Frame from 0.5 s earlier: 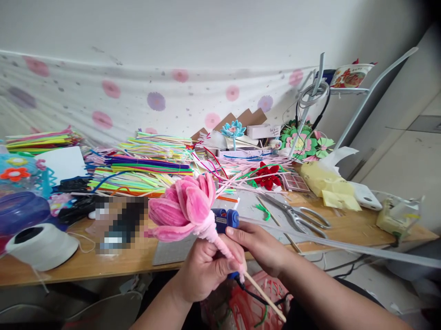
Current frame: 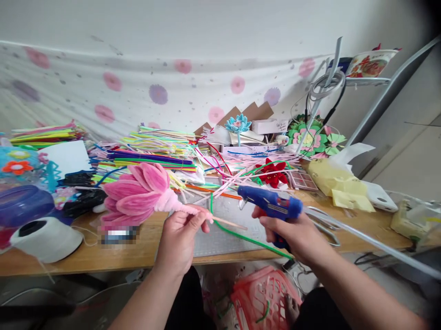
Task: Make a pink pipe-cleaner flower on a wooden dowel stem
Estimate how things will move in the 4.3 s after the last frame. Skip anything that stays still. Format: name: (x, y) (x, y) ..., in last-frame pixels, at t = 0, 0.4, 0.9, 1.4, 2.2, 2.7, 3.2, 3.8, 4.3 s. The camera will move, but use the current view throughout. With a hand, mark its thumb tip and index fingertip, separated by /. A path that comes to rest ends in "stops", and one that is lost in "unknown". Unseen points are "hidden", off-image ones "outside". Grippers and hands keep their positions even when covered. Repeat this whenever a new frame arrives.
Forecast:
pink pipe-cleaner flower on wooden dowel: (160, 199) (142, 208) (143, 209) (139, 203) (172, 199) (165, 207) (172, 216) (177, 231) (194, 229)
blue hot glue gun: (276, 205) (271, 235) (272, 237) (319, 198) (344, 211) (338, 214) (343, 215) stops
left hand: (208, 213)/(209, 217) (201, 211)/(203, 212) (203, 213)/(206, 215) (199, 211)/(200, 212) (221, 213)/(219, 214) (225, 223)/(223, 226) (233, 229)/(236, 230) (241, 241)/(249, 245) (248, 255)/(257, 262)
right hand: (257, 218)/(255, 216) (252, 245)/(263, 253) (252, 247)/(266, 253) (306, 208)/(304, 206) (344, 207)/(341, 207) (349, 206)/(354, 209) (253, 250)/(256, 239) (253, 243)/(263, 247) (257, 267)/(258, 257)

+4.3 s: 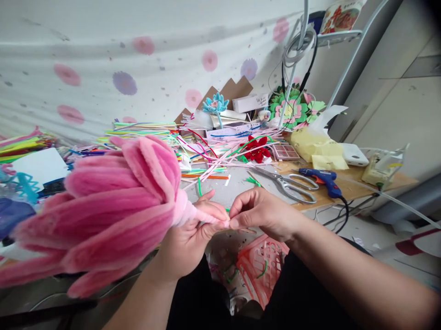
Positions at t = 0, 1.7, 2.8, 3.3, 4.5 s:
pink pipe-cleaner flower on wooden dowel: (165, 208) (104, 199) (123, 198) (127, 189) (152, 181)
pale pink pipe cleaner: hidden hidden (191, 185) (164, 136) (248, 173)
left hand: (222, 222)/(227, 226) (157, 202)/(161, 205) (157, 201)/(161, 203) (165, 195)/(166, 199) (197, 192)/(198, 198)
right hand: (226, 229)/(231, 222) (227, 144)/(224, 147) (202, 175)/(201, 177) (163, 116)/(156, 118) (215, 198)/(206, 201)

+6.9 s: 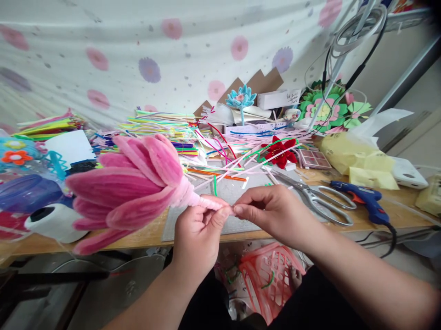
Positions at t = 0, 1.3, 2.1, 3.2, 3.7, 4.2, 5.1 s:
pink pipe-cleaner flower on wooden dowel: (172, 190) (160, 204) (142, 200) (141, 201) (154, 197) (73, 184) (130, 183)
pale pink pipe cleaner: hidden hidden (263, 266) (344, 157) (258, 223) (264, 298) outside
left hand: (228, 206)/(229, 212) (223, 206)/(226, 209) (236, 199)/(235, 199) (248, 225)/(254, 230) (247, 220)/(264, 225) (227, 189)/(219, 194) (259, 202)/(248, 202)
right hand: (233, 208)/(233, 217) (229, 207)/(226, 211) (252, 202)/(247, 207) (251, 218)/(261, 219) (245, 210)/(257, 210) (255, 233)/(237, 239) (265, 190)/(263, 197)

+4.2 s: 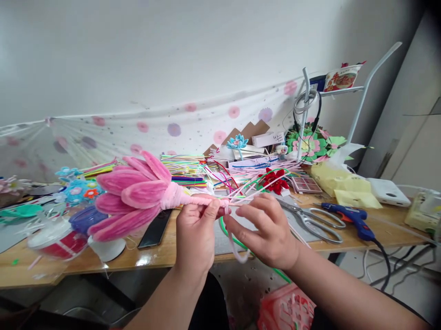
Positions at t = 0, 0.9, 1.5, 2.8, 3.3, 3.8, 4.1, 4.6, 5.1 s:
pink pipe-cleaner flower on wooden dowel: (165, 195) (179, 197) (182, 188) (193, 181) (199, 177) (185, 192) (198, 179) (188, 190) (189, 190)
pale pink pipe cleaner: (240, 255) (346, 172) (294, 189) (304, 207) (304, 214) (305, 204) (277, 192) (303, 194) (293, 182)
left hand: (220, 198)/(217, 202) (237, 206)/(232, 207) (234, 211)/(230, 212) (237, 206)/(231, 208) (238, 208)/(232, 204) (233, 210)/(232, 216) (237, 217)/(237, 221) (241, 205)/(241, 210) (242, 207)/(240, 212)
right hand: (236, 224)/(227, 225) (243, 202)/(244, 207) (234, 209)/(239, 214) (238, 212)/(247, 214) (238, 215)/(249, 217) (240, 214)/(244, 213) (241, 217)/(245, 220) (243, 203)/(247, 206) (245, 202)/(247, 209)

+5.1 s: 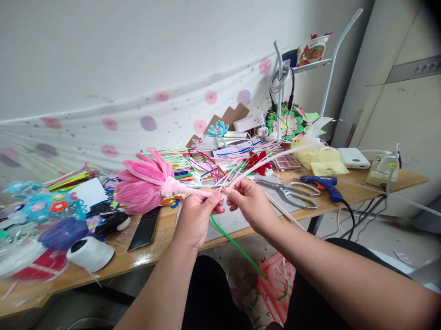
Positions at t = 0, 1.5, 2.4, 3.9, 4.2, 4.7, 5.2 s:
pink pipe-cleaner flower on wooden dowel: (165, 186) (178, 152) (181, 160) (173, 171) (177, 167) (177, 170) (180, 167)
pale pink pipe cleaner: (269, 161) (233, 253) (219, 204) (204, 244) (206, 227) (203, 223) (211, 240)
left hand: (223, 194)/(222, 198) (218, 177)/(208, 179) (220, 176)/(217, 182) (215, 185)/(213, 186) (215, 194)/(210, 193) (217, 190)/(215, 195) (218, 186)/(216, 195)
right hand: (225, 188)/(229, 195) (226, 190)/(232, 201) (224, 193)/(233, 199) (221, 198)/(227, 201) (215, 209)/(224, 217) (217, 203)/(225, 210) (218, 203)/(229, 206)

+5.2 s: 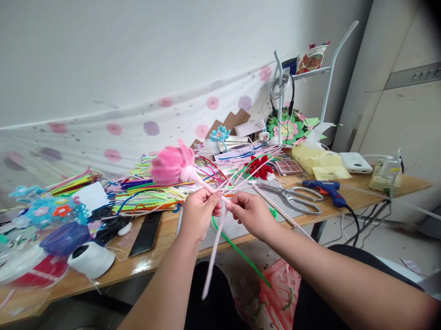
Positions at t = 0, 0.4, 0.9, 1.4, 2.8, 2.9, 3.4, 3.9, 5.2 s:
pink pipe-cleaner flower on wooden dowel: (185, 171) (186, 170) (186, 170) (180, 177) (184, 175) (176, 179) (168, 177) (160, 186) (155, 205)
pale pink pipe cleaner: (215, 246) (228, 263) (219, 264) (220, 270) (213, 243) (224, 248) (237, 267) (229, 208) (248, 204)
left hand: (222, 190)/(219, 199) (225, 195)/(223, 199) (226, 195)/(222, 204) (225, 203)/(222, 209) (230, 204)/(227, 207) (226, 203)/(224, 205) (226, 205)/(224, 207) (227, 205)/(227, 207) (218, 202)/(218, 204)
right hand: (221, 207)/(233, 211) (228, 205)/(236, 214) (227, 209)/(234, 219) (226, 214)/(233, 225) (222, 218)/(234, 220) (223, 219)/(231, 219) (229, 211)/(235, 222) (228, 210)/(237, 224) (231, 207)/(227, 211)

